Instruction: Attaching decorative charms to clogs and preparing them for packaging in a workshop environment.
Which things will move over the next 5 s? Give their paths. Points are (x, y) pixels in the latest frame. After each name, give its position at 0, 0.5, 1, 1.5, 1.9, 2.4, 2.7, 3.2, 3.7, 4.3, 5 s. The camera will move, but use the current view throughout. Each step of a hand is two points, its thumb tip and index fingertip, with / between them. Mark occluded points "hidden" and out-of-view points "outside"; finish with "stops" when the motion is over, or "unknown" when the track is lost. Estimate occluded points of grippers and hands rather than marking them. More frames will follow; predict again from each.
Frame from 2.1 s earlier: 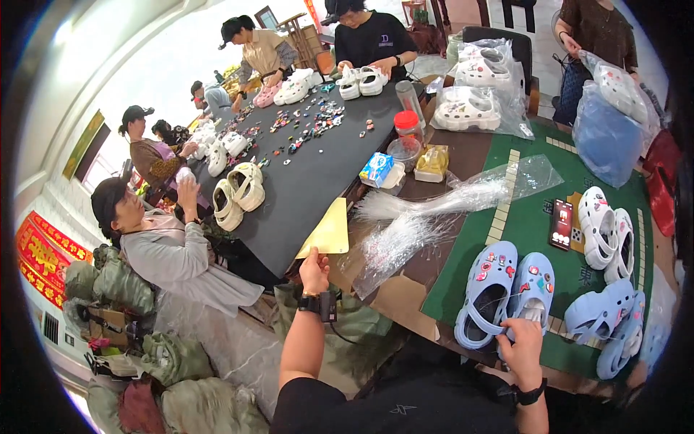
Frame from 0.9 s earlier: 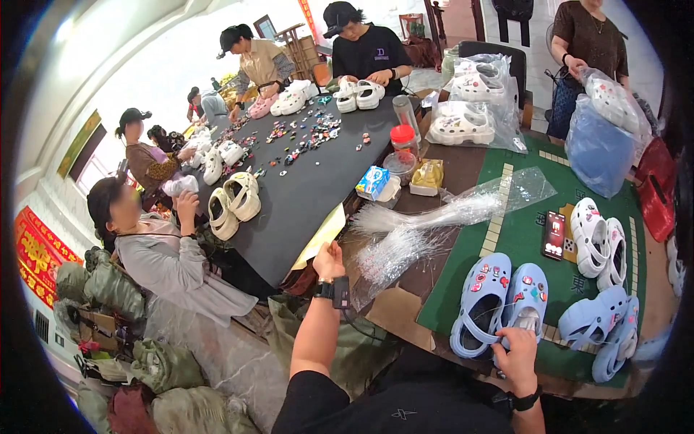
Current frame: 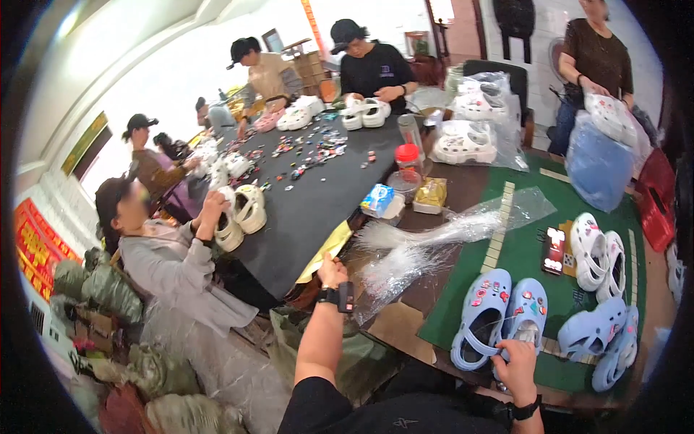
yellow paper sheet: (329, 247) (307, 252) (305, 252) (310, 251) (320, 251) stops
blue clog with charms: (481, 317) (474, 316) (474, 315) (471, 316) (479, 321) (611, 287) (646, 282) (528, 307) (473, 315) stops
blue clog with charms and plastic packet: (525, 319) (520, 319) (519, 317) (517, 319) (522, 318) (643, 280) (668, 289) (569, 278) (520, 308) stops
left hand: (324, 251)/(331, 256) (300, 251)/(306, 255) (295, 247)/(305, 249) (301, 253)/(317, 256) (363, 289)/(368, 281) (418, 323)/(421, 319) (419, 326)/(420, 321) (419, 332)/(421, 326) (454, 336)/(450, 307) (474, 352)/(474, 323) (473, 349)/(471, 321)
right hand: (492, 359)/(499, 348) (480, 359)/(485, 350) (479, 357)/(485, 346) (475, 360)/(478, 344) (491, 345)/(493, 337) (647, 315)/(653, 302) unknown

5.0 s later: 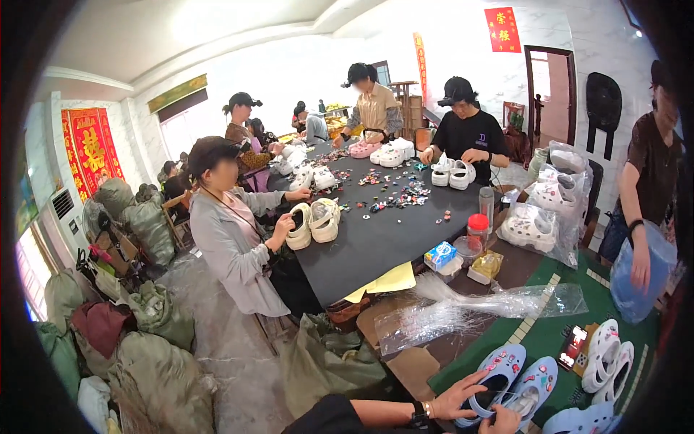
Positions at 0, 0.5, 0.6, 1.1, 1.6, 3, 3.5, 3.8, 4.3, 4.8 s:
left hand: (475, 413)/(486, 387) (472, 413)/(483, 388) (466, 414)/(477, 388) (463, 411)/(471, 388) (461, 409)/(470, 386) (465, 416)/(474, 391) (471, 415)/(482, 390) stops

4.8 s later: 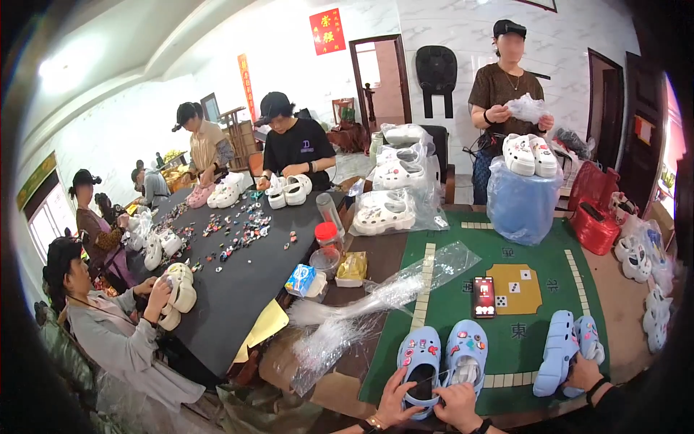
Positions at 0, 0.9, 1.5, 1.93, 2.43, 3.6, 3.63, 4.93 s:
blue clog with charms: (419, 370) (419, 371) (421, 371) (419, 372) (418, 372) (424, 372) (422, 372) (556, 321)
blue clog with charms and plastic packet: (466, 357) (467, 358) (465, 359) (466, 359) (464, 358) (469, 359) (467, 360) (594, 308)
cream clog with charms: (167, 310) (167, 310) (167, 310) (167, 310) (167, 310) (167, 310) (167, 310) (305, 319)
cream clog with charms and plastic packet: (181, 288) (181, 288) (181, 288) (181, 288) (181, 288) (301, 328) (306, 325) (336, 346)
left hand: (424, 405)/(415, 381) (424, 406)/(415, 383) (425, 405)/(417, 380) (386, 383)/(382, 364) (322, 347)/(323, 336) (315, 343)/(320, 336) (309, 343)/(314, 336) (304, 350)/(287, 341)
right hand: (437, 404)/(436, 396) (437, 404)/(436, 396) (438, 403)/(438, 394) (440, 402)/(438, 393) (438, 402)/(437, 393) (447, 400)/(445, 392) (447, 399)/(445, 391) (573, 334)/(573, 325)

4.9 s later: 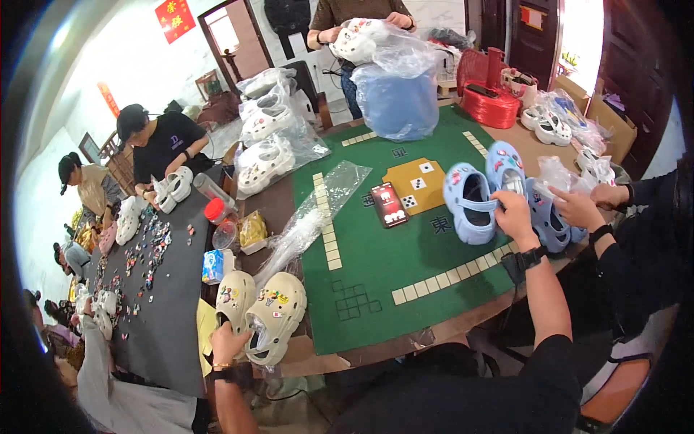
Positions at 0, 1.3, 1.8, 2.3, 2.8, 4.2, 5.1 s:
blue clog with charms and plastic packet: (507, 178) (501, 195) stops
cream clog with charms: (233, 307) (297, 275) (331, 298) (335, 301) (335, 302) (340, 300) (342, 308)
cream clog with charms and plastic packet: (275, 317) (342, 282) (386, 296) (386, 296) (386, 296) (389, 287) (391, 286)
left hand: (249, 337)/(232, 336) (310, 303)/(301, 311) (336, 331)/(317, 314) (345, 352)/(319, 327) (342, 350)/(333, 336) (353, 335)/(358, 316) (283, 286)/(277, 281)
right hand: (496, 210)/(491, 202) (409, 242)/(406, 228) (408, 233)/(401, 220) (408, 223)/(395, 214) (409, 223)/(396, 212) (394, 332)/(385, 324) (406, 315)/(415, 282)

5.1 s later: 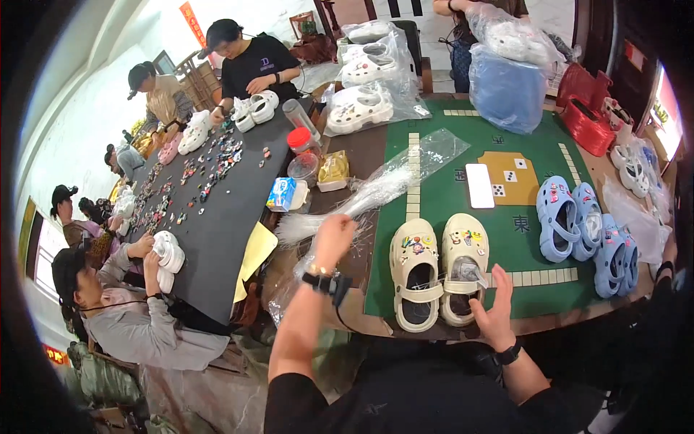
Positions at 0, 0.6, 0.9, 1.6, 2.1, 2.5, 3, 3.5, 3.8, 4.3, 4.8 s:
thin clear plastic tag fastener: hidden (321, 198) (273, 176) (451, 335) (448, 350) (434, 333) (418, 294) (416, 290) (418, 291) (406, 284) (471, 290)
left hand: (357, 231)/(351, 224) (322, 195)/(320, 198) (268, 172)/(271, 174) (445, 351)/(456, 345) (445, 373)/(457, 369) (385, 298)/(386, 291) (402, 283)/(406, 282) (394, 276)/(393, 272) (406, 285)/(403, 281) (365, 260)/(371, 260) (461, 277)/(459, 276)
right hand: (468, 301)/(490, 272) (470, 303)/(484, 278) (467, 302)/(481, 278) (445, 321)/(437, 324) (435, 343)/(434, 347) (441, 353)/(445, 356) (418, 326)/(423, 330) (422, 324)/(427, 326) (417, 324)/(423, 324) (452, 332)/(454, 329) (490, 327)/(485, 319)

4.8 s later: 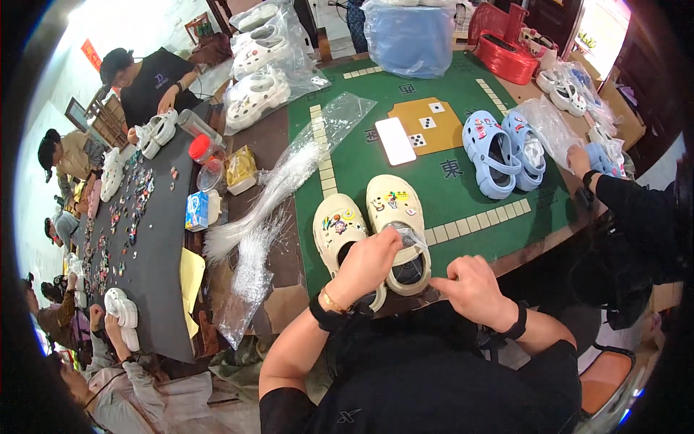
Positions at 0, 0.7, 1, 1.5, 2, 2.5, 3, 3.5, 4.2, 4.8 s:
thin clear plastic tag fastener: (412, 255) (402, 256) (404, 256) (406, 252) (410, 238) (395, 242) (372, 240) (374, 243) (379, 248) (380, 258)
left hand: (396, 244)/(395, 243) (397, 241)/(395, 246) (401, 246)/(397, 245) (403, 240)/(399, 244) (395, 238)/(401, 232) (391, 258)/(393, 256) (364, 246)/(366, 241) (367, 247)/(368, 247) (373, 252)/(373, 252) (375, 260)/(374, 259)
right hand: (446, 287)/(438, 281) (409, 285)/(402, 278) (414, 279)/(407, 271) (413, 277)/(404, 268) (433, 250)/(426, 240) (396, 220)/(386, 212) (389, 237)/(380, 227) (385, 244)/(381, 236) (385, 246)/(380, 240) (385, 258)/(384, 253)

